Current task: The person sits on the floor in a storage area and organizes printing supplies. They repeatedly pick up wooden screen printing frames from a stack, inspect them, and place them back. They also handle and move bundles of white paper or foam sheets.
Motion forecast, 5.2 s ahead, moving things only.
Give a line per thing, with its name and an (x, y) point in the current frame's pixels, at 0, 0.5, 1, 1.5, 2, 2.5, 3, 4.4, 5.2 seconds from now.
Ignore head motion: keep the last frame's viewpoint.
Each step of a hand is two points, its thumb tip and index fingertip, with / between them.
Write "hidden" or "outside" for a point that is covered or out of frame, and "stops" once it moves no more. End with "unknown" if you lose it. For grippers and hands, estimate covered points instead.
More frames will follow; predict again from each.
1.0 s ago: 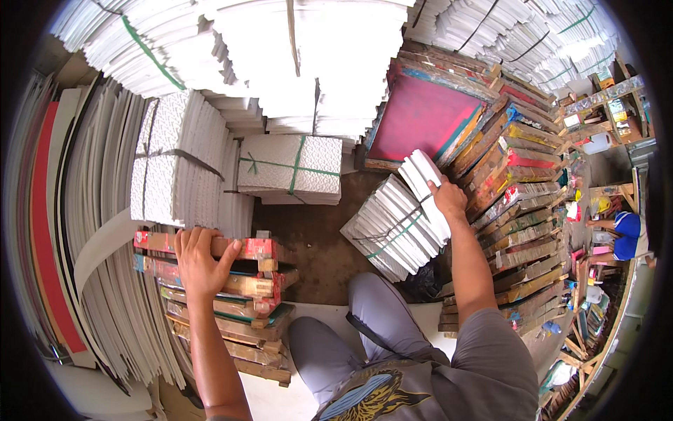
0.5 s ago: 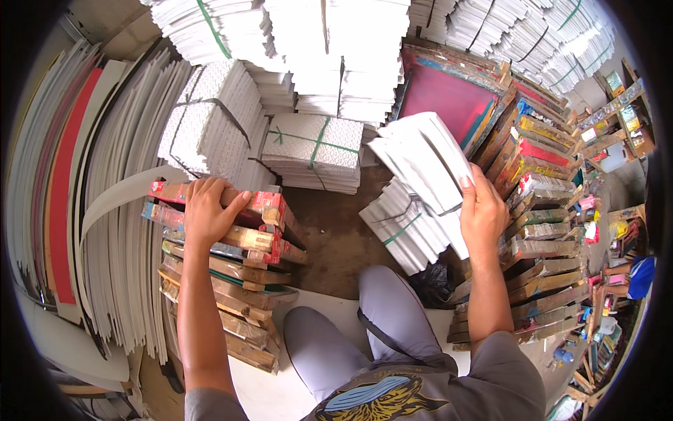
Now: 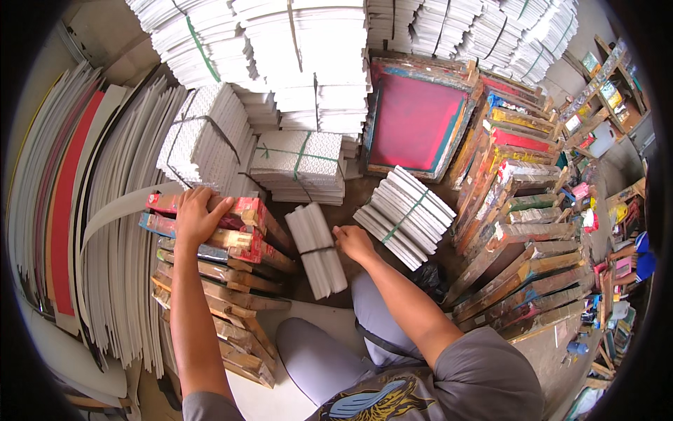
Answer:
small white sheet bundle with black strap: (317, 249) (311, 254) (311, 254) (311, 254) (311, 254) (311, 254) (311, 254) (168, 99) (197, 97)
thick white sheet bundle with green strap: (405, 216) (395, 222) (386, 227) (376, 231) (368, 192) (279, 126) stops
right hand: (335, 226)/(336, 237) (407, 201)/(417, 187) (400, 205)/(403, 191) (387, 234)/(378, 191) (389, 202)/(363, 149) (282, 132)/(262, 94) (272, 123)/(267, 95) (207, 112)/(133, 81) (197, 138)/(170, 122)

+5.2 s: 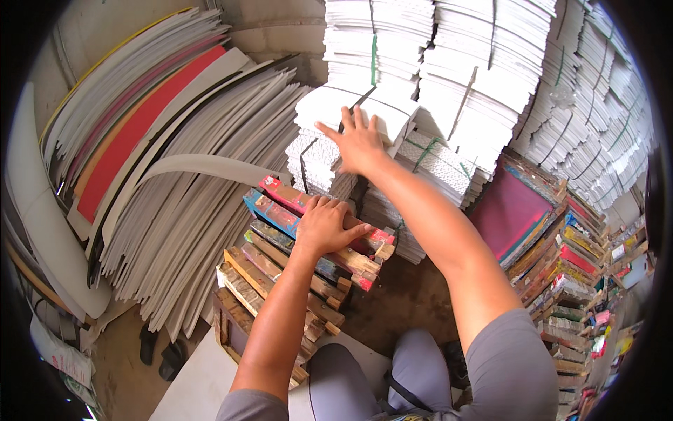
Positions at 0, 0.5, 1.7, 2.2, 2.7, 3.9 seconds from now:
red wooden screen frame with pink mesh: (327, 218) (323, 211) (451, 259) (492, 250) (504, 235) (506, 227)
left hand: (367, 226)/(345, 215) (333, 230)/(322, 210) (323, 242)/(316, 223) (314, 242)/(310, 224) (311, 244)/(308, 226) (307, 247)/(303, 228)
right hand: (339, 150)/(319, 121) (341, 218)/(346, 202) (478, 233)/(473, 212) (517, 233)/(512, 213) (529, 216)/(525, 199) (526, 203)/(526, 188)

